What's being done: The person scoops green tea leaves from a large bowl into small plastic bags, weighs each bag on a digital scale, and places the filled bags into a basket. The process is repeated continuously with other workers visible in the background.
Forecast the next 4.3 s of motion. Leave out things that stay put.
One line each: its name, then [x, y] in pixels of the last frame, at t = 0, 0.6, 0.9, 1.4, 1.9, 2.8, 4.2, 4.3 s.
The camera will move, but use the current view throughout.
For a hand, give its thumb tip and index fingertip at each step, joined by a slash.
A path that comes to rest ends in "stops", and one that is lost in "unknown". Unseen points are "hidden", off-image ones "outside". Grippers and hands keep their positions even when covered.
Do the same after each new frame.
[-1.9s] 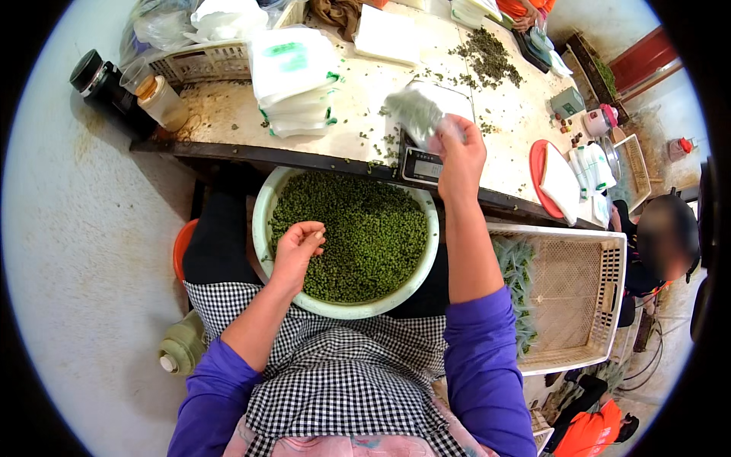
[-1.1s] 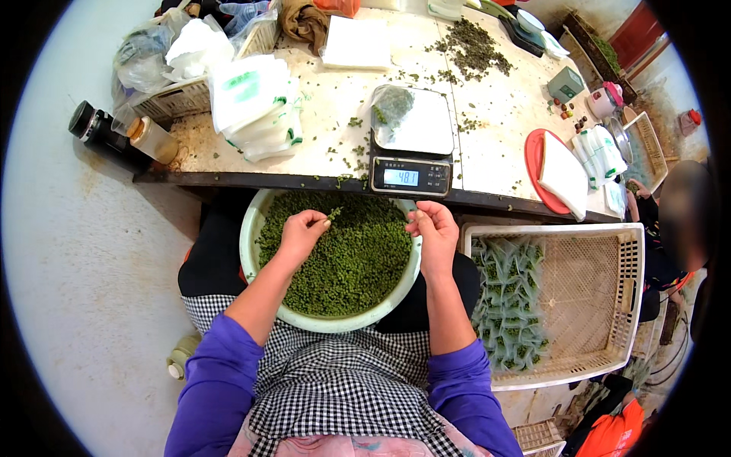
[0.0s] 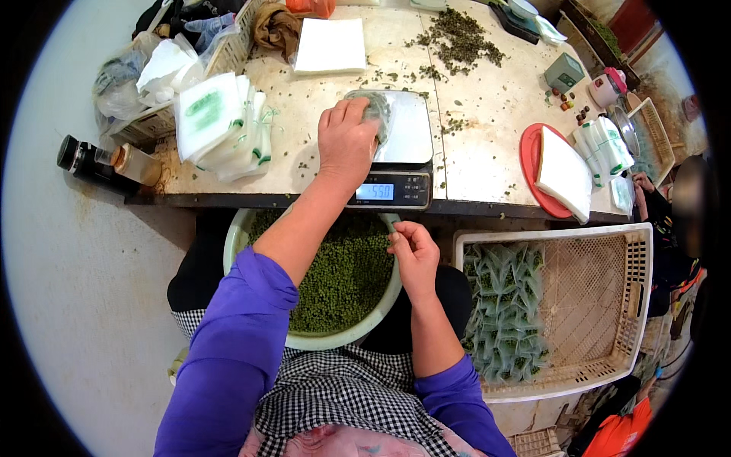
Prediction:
left hand: [365, 136]/[373, 124] [325, 248]/[319, 239] [325, 254]/[321, 250] [349, 160]/[348, 156] [343, 156]/[346, 142] [355, 239]/[350, 231] [340, 241]/[342, 222] [343, 232]/[345, 212]
right hand: [395, 235]/[394, 227] [391, 238]/[390, 230] [391, 238]/[390, 230] [387, 237]/[387, 231] [376, 242]/[378, 233] [382, 234]/[381, 228] [384, 156]/[386, 156] [384, 157]/[386, 157]

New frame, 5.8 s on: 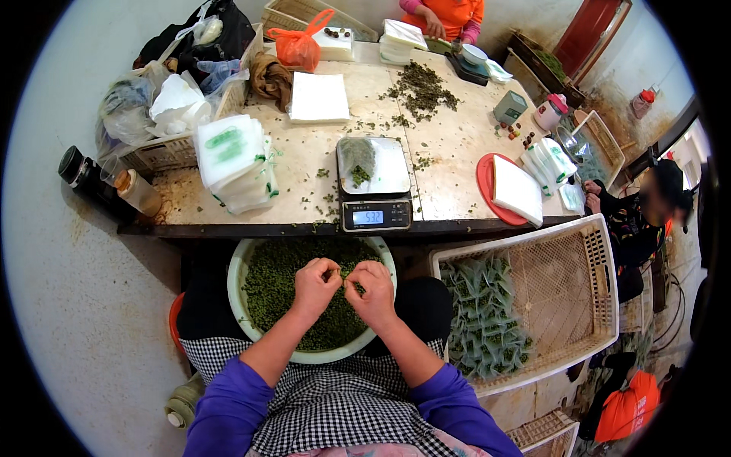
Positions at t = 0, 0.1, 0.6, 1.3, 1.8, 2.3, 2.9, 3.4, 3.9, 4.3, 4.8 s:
small clear plastic bag of green leaves: [358, 160] [358, 160] [358, 160] [357, 156] [343, 238] [330, 311] [314, 310] [510, 279] hidden hidden hidden
left hand: [336, 271]/[335, 269] [337, 274]/[336, 273] [333, 286]/[329, 276] [342, 210]/[345, 197] [327, 264]/[321, 228] [322, 323]/[317, 294] [306, 320]/[306, 298] [331, 322]/[339, 297] [316, 314]/[325, 305] [234, 192]/[232, 178] [232, 180]/[225, 178]
right hand: [351, 283]/[354, 280] [350, 286]/[353, 283] [364, 245]/[373, 240] [371, 164]/[372, 157] [354, 239]/[359, 229] [328, 343]/[339, 311] [329, 331]/[328, 314] [508, 297]/[507, 294] [523, 324]/[523, 324] [435, 241]/[437, 239] [258, 174]/[272, 134]

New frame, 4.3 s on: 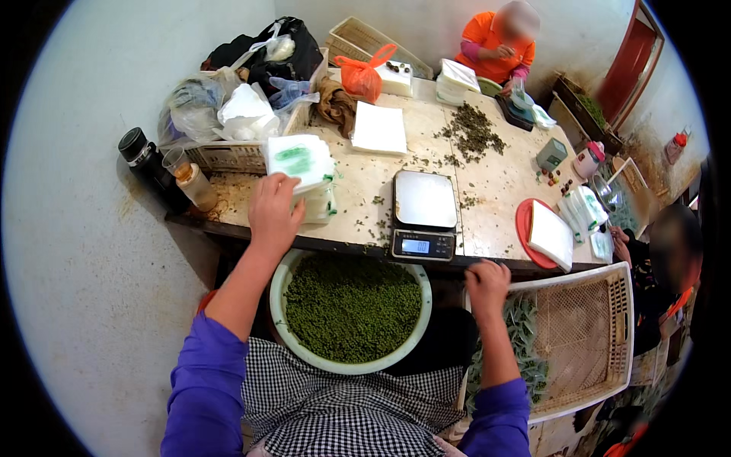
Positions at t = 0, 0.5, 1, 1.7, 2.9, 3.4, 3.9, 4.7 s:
small clear plastic bag of green leaves: hidden [294, 162] [292, 159] [315, 266] [341, 325] [291, 283] [297, 280] [312, 284]
left hand: [296, 204]/[296, 191] [293, 192]/[288, 190] [297, 186]/[288, 183] [331, 295]/[323, 299] [343, 363]/[346, 352] [284, 297]/[278, 294] [292, 292]/[288, 290] [304, 297]/[300, 293]
right hand: [470, 275]/[472, 272] [319, 191]/[338, 157] [316, 179]/[322, 166] [346, 287]/[350, 281] [356, 331]/[360, 327] [310, 280]/[312, 267] [357, 318]/[354, 308] [364, 308]/[362, 291]

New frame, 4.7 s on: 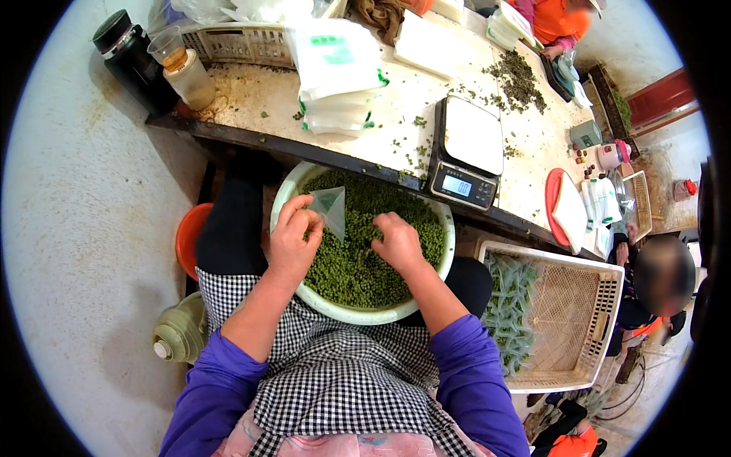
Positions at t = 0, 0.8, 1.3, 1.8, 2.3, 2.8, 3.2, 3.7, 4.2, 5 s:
small clear plastic bag of green leaves: [328, 210] [379, 249] [366, 254] [366, 255] [371, 259] [371, 259] [372, 263] [374, 258] [396, 237] [468, 137]
left hand: [316, 225]/[313, 220] [363, 269]/[366, 262] [356, 269]/[357, 264] [358, 277]/[361, 274] [358, 272]/[356, 269] [363, 274]/[354, 270] [364, 260]/[363, 246] [354, 248]/[354, 245] [340, 239]/[339, 237] [166, 260]/[163, 251]
right hand: [377, 242]/[378, 223] [412, 244]/[430, 221] [375, 253]/[382, 237] [381, 261]/[385, 241] [379, 264]/[387, 243] [375, 261]/[385, 239] [386, 255]/[389, 249] [390, 256]/[394, 250] [419, 234]/[420, 230] [446, 220]/[444, 215]

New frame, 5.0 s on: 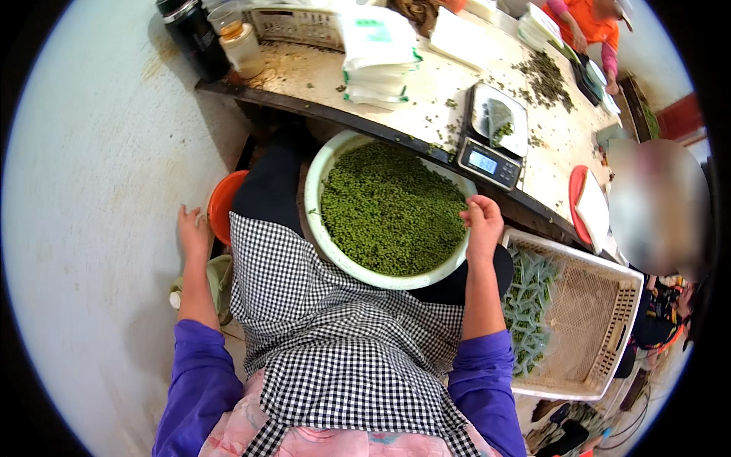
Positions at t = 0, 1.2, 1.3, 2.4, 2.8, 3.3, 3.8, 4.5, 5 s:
left hand: [198, 214]/[196, 206] [409, 175]/[407, 174] [426, 168]/[426, 164] [423, 224]/[421, 214] [417, 218]/[415, 215] [462, 171]/[460, 165] [485, 135]/[489, 131] [417, 234]/[421, 223] [413, 239]/[408, 235]
right hand: [474, 201]/[473, 197] [439, 206]/[437, 202] [438, 206]/[437, 202] [470, 204]/[470, 199] [470, 204]/[469, 199] [466, 202]/[465, 198] [461, 206]/[459, 200] [455, 209]/[456, 202] [490, 194]/[496, 188]

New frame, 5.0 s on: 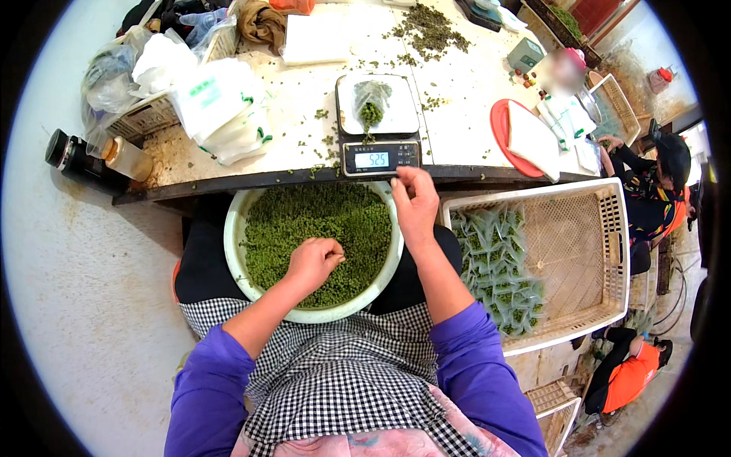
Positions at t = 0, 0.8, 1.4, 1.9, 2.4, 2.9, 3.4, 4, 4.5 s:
small clear plastic bag of green leaves: [370, 104] [374, 100] [374, 103] [376, 109] [328, 249] [331, 248] [324, 266] [431, 254] [525, 274]
left hand: [342, 259]/[337, 257] [349, 265]/[347, 257] [348, 265]/[342, 260] [334, 243]/[326, 224] [323, 261]/[316, 228] [326, 262]/[320, 236] [324, 276]/[321, 244] [367, 285]/[372, 241] [338, 275]/[343, 245]
right hand: [396, 184]/[400, 175] [374, 119]/[376, 118] [385, 126]/[403, 98] [389, 115]/[395, 106] [343, 240]/[341, 231] [335, 292]/[328, 251] [330, 295]/[330, 281] [436, 270]/[434, 271] [521, 283]/[521, 280]

